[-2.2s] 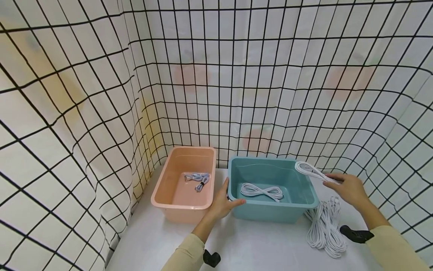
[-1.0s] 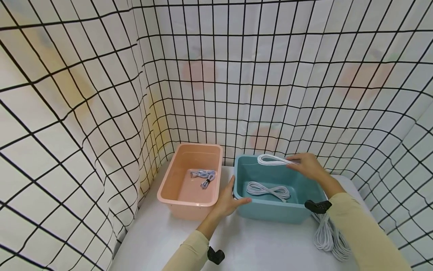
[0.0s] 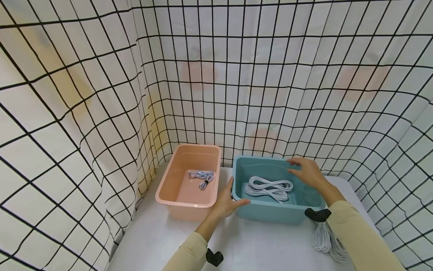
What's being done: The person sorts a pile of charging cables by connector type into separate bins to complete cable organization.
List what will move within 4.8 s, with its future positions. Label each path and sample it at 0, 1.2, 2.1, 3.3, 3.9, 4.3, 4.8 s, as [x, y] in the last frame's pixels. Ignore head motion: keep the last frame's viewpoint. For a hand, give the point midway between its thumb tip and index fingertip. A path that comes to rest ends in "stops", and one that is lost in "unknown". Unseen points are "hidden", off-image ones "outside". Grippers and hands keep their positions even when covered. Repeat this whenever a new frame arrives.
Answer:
coiled white charging cable: [323, 227] [323, 227] [323, 227] [323, 227] [325, 228] [326, 227] [332, 226]
right hand: [290, 165] [317, 173] [331, 186] [333, 219] [328, 227] [331, 225] [338, 221]

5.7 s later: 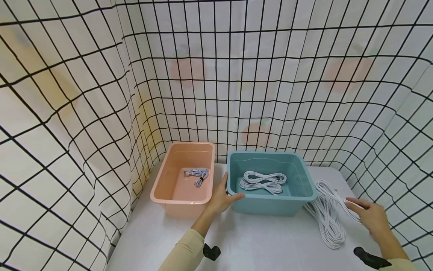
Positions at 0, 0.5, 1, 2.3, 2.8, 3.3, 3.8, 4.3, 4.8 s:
coiled white charging cable: [338, 201] [341, 188] [325, 174] [277, 160] [266, 172] [264, 178] stops
right hand: [349, 199] [352, 187] [336, 173] [285, 157] [277, 153] [280, 155] [284, 158] [295, 162] [308, 168]

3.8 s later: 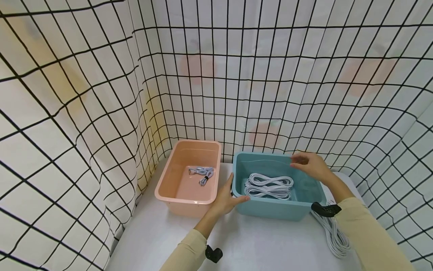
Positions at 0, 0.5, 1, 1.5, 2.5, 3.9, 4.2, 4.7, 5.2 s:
coiled white charging cable: hidden [337, 228] [337, 228] [337, 228] [337, 228] [339, 225] [339, 224] [342, 222] [344, 216]
right hand: [293, 161] [304, 166] [319, 173] [339, 190] [345, 227] [349, 228] [350, 226] [354, 222] [358, 215]

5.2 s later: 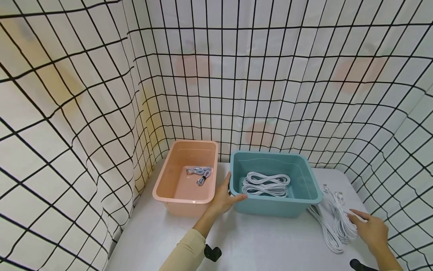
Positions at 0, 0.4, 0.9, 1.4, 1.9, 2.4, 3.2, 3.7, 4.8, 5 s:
coiled white charging cable: [340, 212] [340, 205] [343, 196] [338, 184] [326, 176] [312, 169] [288, 164] [271, 180] stops
right hand: [353, 210] [354, 204] [358, 197] [354, 187] [341, 176] [326, 169] [298, 160] [294, 149] [303, 160] [309, 162]

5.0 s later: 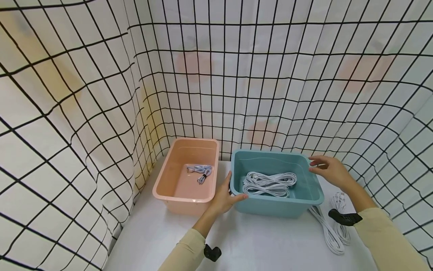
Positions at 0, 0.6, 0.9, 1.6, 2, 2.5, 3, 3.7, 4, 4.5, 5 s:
coiled white charging cable: [326, 227] [326, 227] [326, 227] [326, 227] [326, 227] [325, 225] [336, 223] [350, 200] [345, 187] [326, 175] [303, 163]
right hand: [311, 163] [333, 177] [338, 186] [340, 221] [333, 228] [331, 225] [346, 223] [362, 202] [353, 191] [336, 176] [315, 162]

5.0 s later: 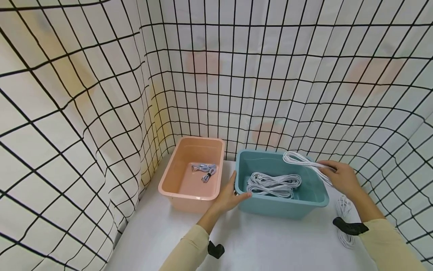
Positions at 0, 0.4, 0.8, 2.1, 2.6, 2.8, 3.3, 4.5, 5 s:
coiled white charging cable: [309, 164] [291, 163] [280, 162] [271, 178] stops
right hand: [321, 165] [301, 162] [290, 159] [311, 160] [328, 166] [335, 172] [351, 191] [353, 231] [357, 235]

